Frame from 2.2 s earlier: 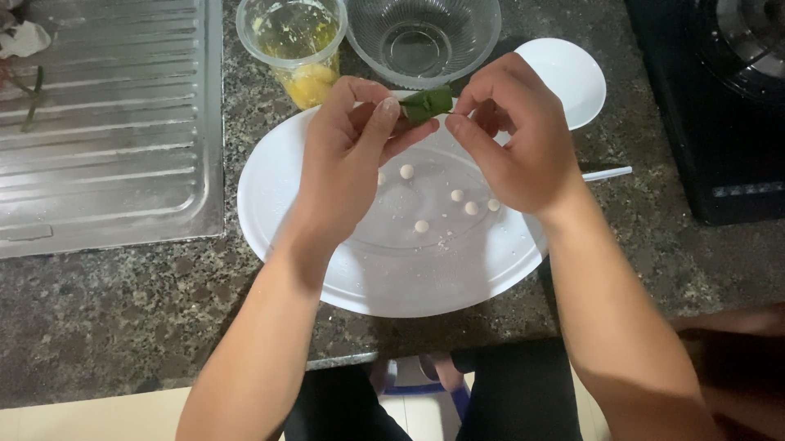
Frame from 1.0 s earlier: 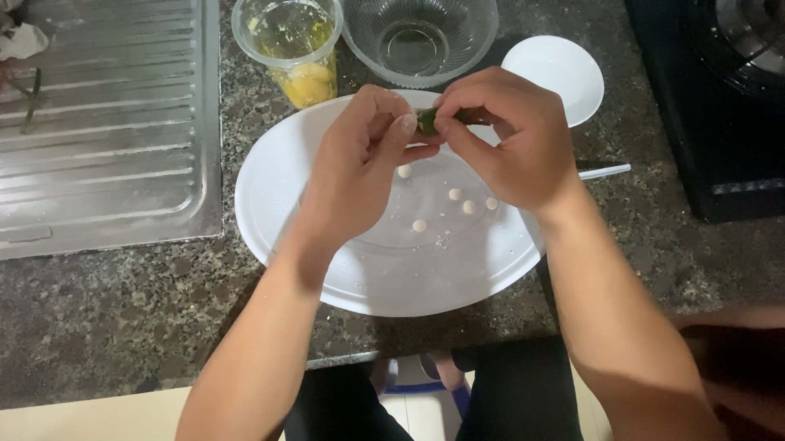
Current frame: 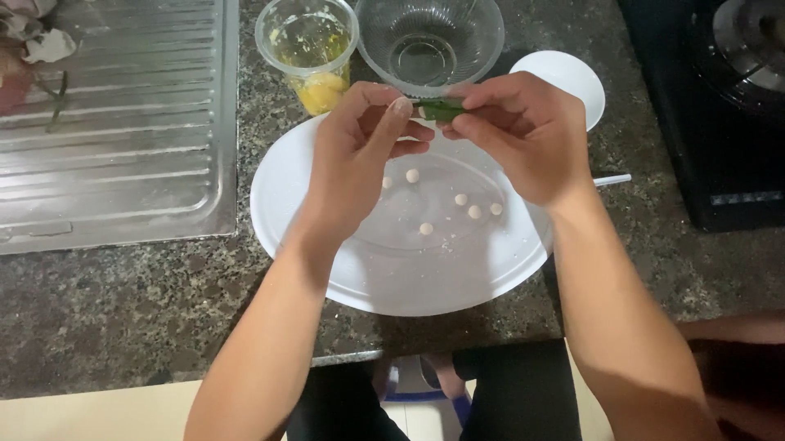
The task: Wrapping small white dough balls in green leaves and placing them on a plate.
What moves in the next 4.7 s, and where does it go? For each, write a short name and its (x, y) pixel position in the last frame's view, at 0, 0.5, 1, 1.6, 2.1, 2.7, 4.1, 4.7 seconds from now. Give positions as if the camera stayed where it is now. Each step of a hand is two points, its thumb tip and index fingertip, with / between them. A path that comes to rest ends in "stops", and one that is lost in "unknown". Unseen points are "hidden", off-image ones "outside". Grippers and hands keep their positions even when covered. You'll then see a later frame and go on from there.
green leaf-wrapped parcel: (438, 110) (432, 114) (434, 116) (435, 115) (447, 128) (438, 129) (440, 121) (428, 122)
left hand: (402, 104)/(407, 110) (391, 100)/(400, 107) (390, 102)/(400, 112) (390, 102)/(401, 113) (427, 131)/(432, 135) (414, 127)/(415, 144) (418, 115)/(428, 132) (419, 118)/(417, 128)
right hand: (461, 122)/(468, 106) (460, 116)/(459, 116) (464, 110)/(464, 119) (469, 112)/(469, 119) (473, 109)/(469, 112) (471, 112)/(468, 119) (457, 118)/(448, 112) (461, 109)/(453, 108)

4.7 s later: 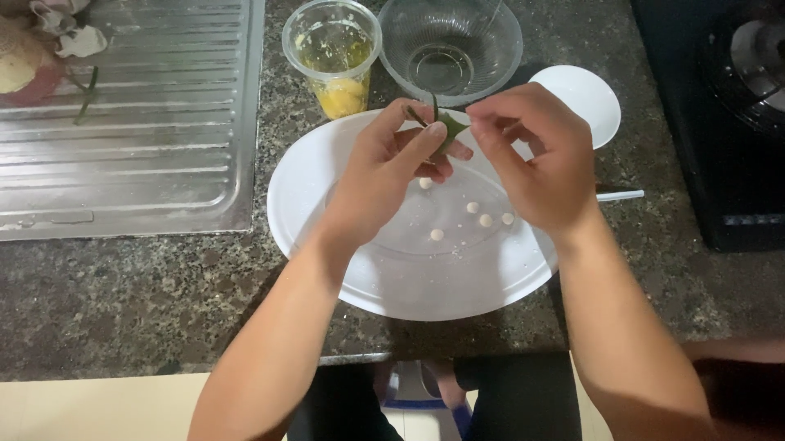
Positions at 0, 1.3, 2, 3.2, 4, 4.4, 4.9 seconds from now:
green leaf-wrapped parcel: (446, 130) (450, 130) (454, 138) (433, 136) (433, 119) (442, 118) (447, 127)
left hand: (438, 126)/(435, 136) (446, 134)/(441, 130) (447, 145)/(445, 139) (432, 120)/(449, 116) (421, 132)/(438, 98) (439, 132)/(447, 101) (443, 137)/(446, 130)
right hand: (480, 119)/(471, 117) (478, 133)/(476, 151) (479, 133)/(477, 153) (475, 132)/(473, 158) (721, 38)/(720, 25) (471, 128)/(460, 120) (466, 131)/(461, 130)

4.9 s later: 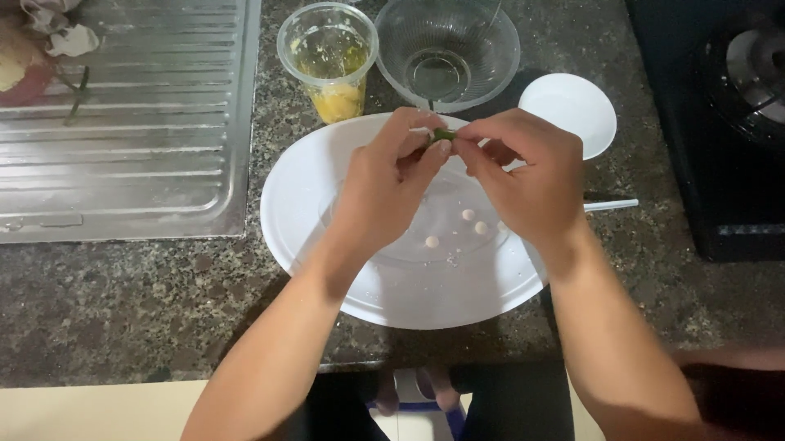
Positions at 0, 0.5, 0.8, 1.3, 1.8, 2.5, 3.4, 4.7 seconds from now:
green leaf-wrapped parcel: (443, 136) (439, 152) (444, 152) (427, 126) (436, 121) (441, 134) (456, 127) (457, 128)
left hand: (439, 146)/(442, 138) (446, 161)/(444, 144) (445, 163)/(447, 145) (425, 124)/(429, 109) (435, 137)/(434, 104) (433, 142)/(443, 121) (441, 143)/(440, 120) (454, 157)/(453, 110)
right hand: (462, 140)/(457, 139) (458, 158)/(460, 159) (463, 162)/(468, 165) (705, 53)/(697, 64) (573, 73)/(569, 78) (466, 153)/(463, 148) (464, 151)/(474, 129) (471, 136)/(457, 127)

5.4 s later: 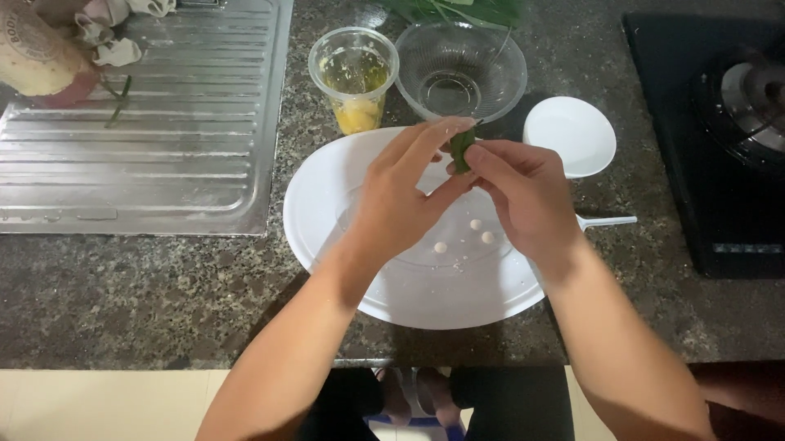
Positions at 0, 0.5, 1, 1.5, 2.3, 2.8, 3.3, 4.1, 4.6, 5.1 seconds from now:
green leaf-wrapped parcel: (462, 148) (454, 149) (457, 152) (462, 153) (464, 143) (478, 154) (482, 155) (453, 119) (473, 122) (482, 129)
left hand: (475, 172)/(467, 120) (455, 173)/(449, 125) (456, 175)/(456, 134) (458, 179)/(461, 138) (482, 168)/(468, 115) (493, 183)/(487, 124) (492, 181)/(495, 125) (444, 133)/(460, 118) (456, 143)/(479, 134) (461, 146)/(486, 167)
right hand: (469, 152)/(456, 146) (455, 166)/(479, 131) (445, 172)/(475, 129) (448, 170)/(468, 132) (535, 116)/(498, 126) (490, 147)/(472, 153) (507, 137)/(470, 146) (502, 142)/(508, 105) (474, 154)/(484, 104) (471, 155)/(487, 115)

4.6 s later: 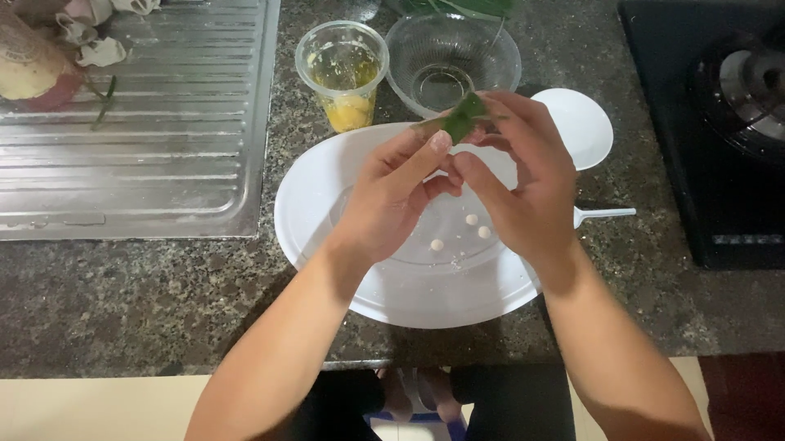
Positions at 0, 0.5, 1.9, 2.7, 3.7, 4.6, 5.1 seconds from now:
green leaf-wrapped parcel: (464, 118) (472, 125) (353, 243) stops
small white dough ball: hidden hidden hidden (411, 214) (383, 219) hidden hidden
left hand: (443, 141)/(467, 131) (448, 144)/(475, 165) (263, 98)/(268, 59) (298, 291)/(279, 254) (252, 296)/(264, 281) (249, 302)/(261, 294) (250, 308)/(260, 302)
right hand: (462, 152)/(470, 100) (459, 153)/(475, 112) (562, 344)/(559, 326) (451, 290)/(450, 241) (406, 263)/(396, 231) (442, 260)/(433, 225) (443, 289)/(422, 261)

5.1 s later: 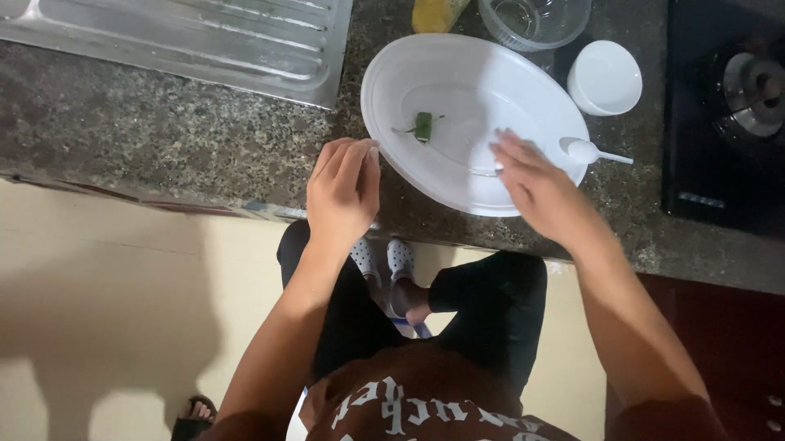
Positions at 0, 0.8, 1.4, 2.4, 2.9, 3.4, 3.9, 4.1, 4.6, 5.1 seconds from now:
small white dough ball: (501, 159) (501, 159) (501, 159) (501, 159) (501, 159) (501, 159) (501, 159) (507, 171) stops
small white dough ball: (522, 158) (522, 158) (522, 158) (522, 158) (522, 158) (522, 158) (522, 158) (522, 158) (506, 173) (521, 172)
small white dough ball: (547, 159) (547, 159) (547, 159) (547, 159) (547, 159) (547, 159) (547, 159) (529, 164) (496, 172) (521, 182)
right hand: (500, 177)/(486, 154) (463, 176)/(461, 152) (503, 183)/(497, 154) (509, 194)/(501, 175) (499, 176)/(510, 154) (497, 145)/(501, 137) (507, 180)/(519, 140) (502, 178)/(523, 140) (485, 176)/(490, 164) (532, 174)/(526, 154)

